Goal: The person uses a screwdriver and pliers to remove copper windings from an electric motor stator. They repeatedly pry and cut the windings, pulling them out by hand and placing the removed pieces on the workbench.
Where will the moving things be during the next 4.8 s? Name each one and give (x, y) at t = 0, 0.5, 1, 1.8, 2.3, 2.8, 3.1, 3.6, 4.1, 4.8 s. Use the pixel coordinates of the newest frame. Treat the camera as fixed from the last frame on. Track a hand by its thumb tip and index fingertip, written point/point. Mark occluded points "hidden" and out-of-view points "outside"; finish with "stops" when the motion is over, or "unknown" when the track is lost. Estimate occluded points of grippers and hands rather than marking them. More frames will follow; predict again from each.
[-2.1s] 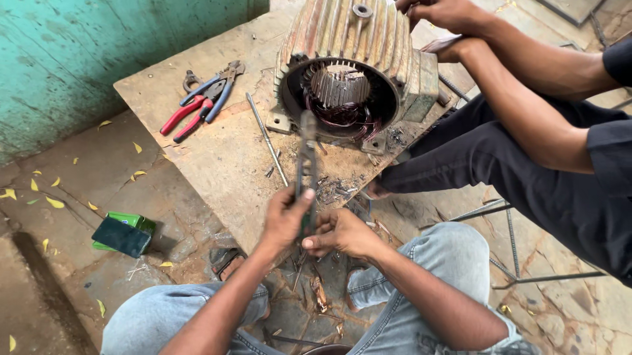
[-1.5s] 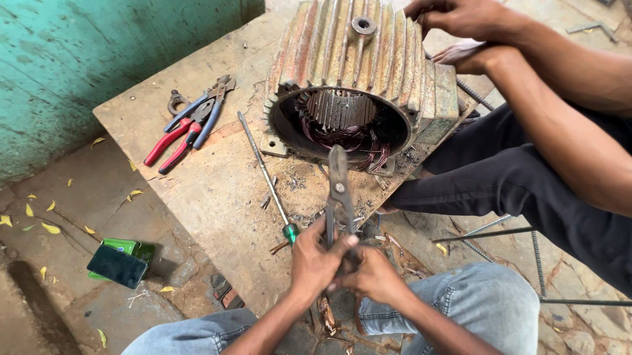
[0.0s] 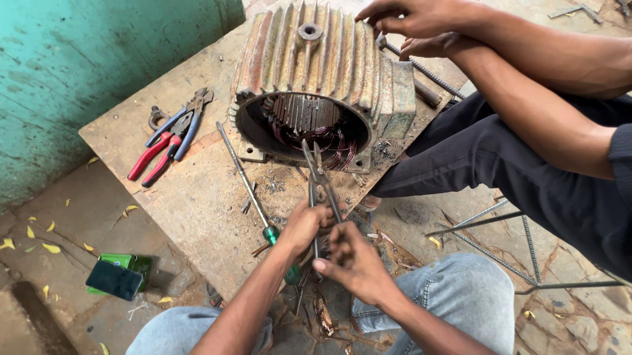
grey metal tin snips: (321, 197) (306, 184) (309, 176) (323, 175) (317, 163) (322, 161) (325, 160) (322, 161) (319, 167) (207, 208)
left hand: (323, 220)/(337, 209) (306, 190)/(305, 189) (316, 199)/(325, 197) (333, 196)/(342, 184) (344, 174)/(344, 177) (342, 165)/(344, 175) (352, 166)/(344, 180) (349, 172)/(338, 184) (348, 166)/(340, 183) (231, 207)/(232, 223)
right hand: (316, 265)/(334, 242) (297, 246)/(316, 231) (299, 226)/(316, 211) (313, 221)/(338, 194) (335, 234)/(340, 227) (333, 204)/(328, 206) (330, 203)/(325, 209) (337, 212)/(331, 218) (334, 212)/(332, 219) (321, 150)/(328, 129)

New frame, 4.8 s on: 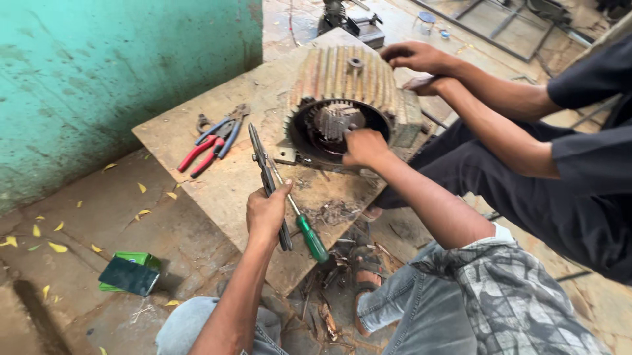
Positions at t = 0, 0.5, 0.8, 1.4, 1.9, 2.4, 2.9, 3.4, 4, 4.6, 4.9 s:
grey metal tin snips: (269, 185) (258, 190) (250, 187) (261, 171) (263, 180) (268, 203) (270, 207) (282, 205) (270, 200) stops
long green-handled screwdriver: (293, 205) (293, 205) (293, 205) (293, 205) (293, 205) (293, 205) (293, 205) (290, 206) (300, 216) (339, 221) (349, 193)
left hand: (291, 184)/(285, 200) (280, 185)/(275, 199) (275, 183)/(274, 194) (283, 177)/(275, 189) (278, 189)/(274, 202) (275, 223)/(255, 225) (273, 224)/(259, 224) (276, 226)/(263, 223) (301, 193)/(308, 208) (343, 231)/(338, 248) (322, 203)/(330, 221)
right hand: (346, 155)/(351, 140) (345, 162)/(363, 156) (324, 148)/(345, 151) (309, 160)/(316, 171) (314, 167)/(334, 161) (321, 156)/(338, 154) (323, 185)/(344, 195) (317, 256)/(337, 259) (329, 260)/(331, 275) (329, 309)/(322, 303) (339, 238)/(343, 246)

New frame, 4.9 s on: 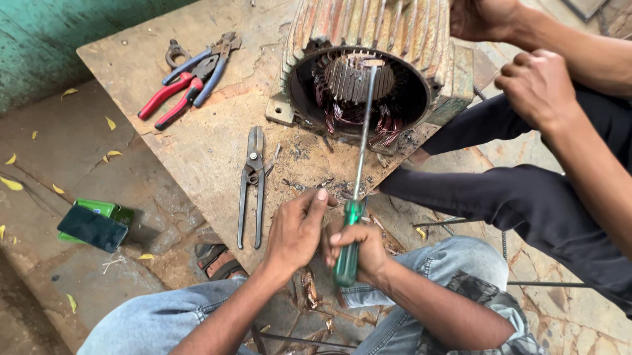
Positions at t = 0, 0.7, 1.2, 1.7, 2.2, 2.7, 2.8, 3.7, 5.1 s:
long green-handled screwdriver: (358, 179) (344, 190) (342, 249) (332, 231) (244, 179) (234, 78) (234, 78) (228, 173) (270, 202)
finned electric motor stator: (367, 61) (367, 61) (367, 61) (367, 61) (385, 59) (375, 57) (378, 49) (363, 46) (391, 61)
left hand: (323, 196)/(329, 211) (301, 185)/(310, 198) (354, 221)/(345, 224) (336, 210)/(331, 217) (249, 148)/(240, 154) outside outside (268, 181)/(245, 180) (279, 203)/(265, 217)
right hand: (338, 238)/(342, 247) (323, 245)/(325, 257) (312, 295)/(319, 307) (307, 292)/(310, 302) (453, 129)/(478, 127) (436, 112)/(453, 106) (440, 109)/(464, 100) (470, 84)/(481, 76) (404, 155)/(407, 152)

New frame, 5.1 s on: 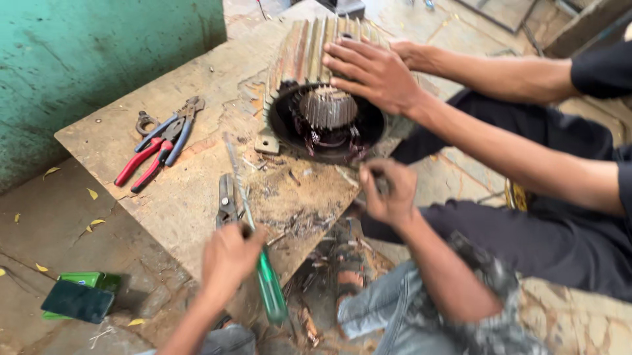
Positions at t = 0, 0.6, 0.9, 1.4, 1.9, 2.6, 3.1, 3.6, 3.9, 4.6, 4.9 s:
long green-handled screwdriver: (253, 232) (320, 250) (318, 249) (321, 245) (293, 166) (307, 157) (299, 215) (325, 256) (318, 253) (321, 246) (336, 241)
left hand: (261, 230)/(250, 248) (320, 286)/(330, 293) (319, 274)/(327, 281) (323, 270)/(331, 277) (301, 186)/(295, 170) (310, 149)/(327, 149) (307, 217)/(313, 217) (326, 267)/(324, 274) (320, 261)/(320, 263) (324, 256)/(319, 248) (336, 258)/(332, 244)
right hand: (362, 162)/(364, 158) (370, 141)/(364, 145) (358, 156)/(353, 163) (377, 148)/(365, 159) (454, 114)/(428, 122) (442, 131)/(424, 132) (402, 143)/(392, 151) (412, 126)/(401, 135) (418, 127)/(408, 135) (372, 166)/(367, 176) (356, 228)/(353, 251)

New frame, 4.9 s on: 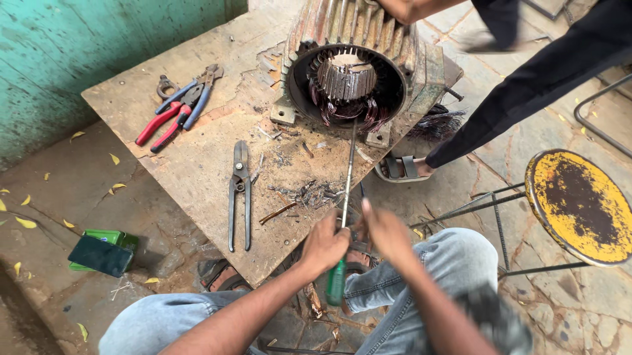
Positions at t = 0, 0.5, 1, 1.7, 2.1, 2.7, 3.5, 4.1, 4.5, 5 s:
long green-handled screwdriver: (345, 215) (356, 220) (352, 219) (354, 217) (355, 214) (358, 207) (364, 205) (355, 214) (347, 196) (370, 188)
left hand: (344, 230)/(341, 218) (348, 227)/(346, 214) (319, 180)/(320, 168) (297, 117)/(273, 90) (310, 84)/(262, 41) (317, 65)/(286, 39) (314, 71)/(285, 41) (318, 60)/(291, 43) (315, 59)/(288, 41) (317, 61)/(286, 40)
right hand: (366, 204)/(361, 228) (360, 254)/(351, 269) (359, 249)/(346, 260) (362, 249)/(350, 264) (364, 246)/(350, 261) (367, 246)/(354, 260) (369, 239)/(356, 254) (360, 254)/(348, 267) (359, 261)/(358, 252) (372, 246)/(386, 225)

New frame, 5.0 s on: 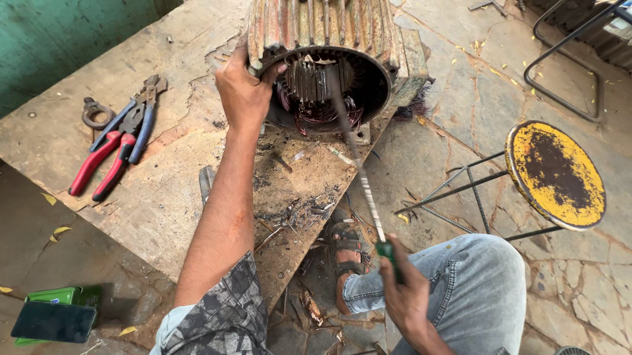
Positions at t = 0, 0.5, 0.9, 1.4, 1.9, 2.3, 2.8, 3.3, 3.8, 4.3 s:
long green-handled screwdriver: (367, 197) (369, 197) (359, 198) (360, 194) (385, 229) (374, 231) (347, 243) (347, 246) (355, 242) (357, 224)
finned electric motor stator: (330, 57) (329, 57) (333, 54) (328, 53) (326, 56) (329, 55) (323, 45) (324, 46) (321, 58) (321, 58)
left hand: (284, 60)/(240, 36) (282, 59)/(241, 36) (284, 60)/(247, 33) (284, 60)/(247, 31) (286, 61)/(247, 32) (287, 64)/(248, 33) (275, 55)/(248, 44) (280, 61)/(244, 39) (260, 76)/(208, 23) (285, 183)/(270, 169)
right hand: (382, 262)/(391, 236) (389, 255)/(394, 229) (389, 255)/(394, 231) (392, 261)/(398, 237) (397, 297)/(398, 276) (388, 299)/(388, 278) (374, 300)/(372, 285) (371, 297)/(362, 298) (375, 289)/(367, 295) (366, 263)/(357, 269)

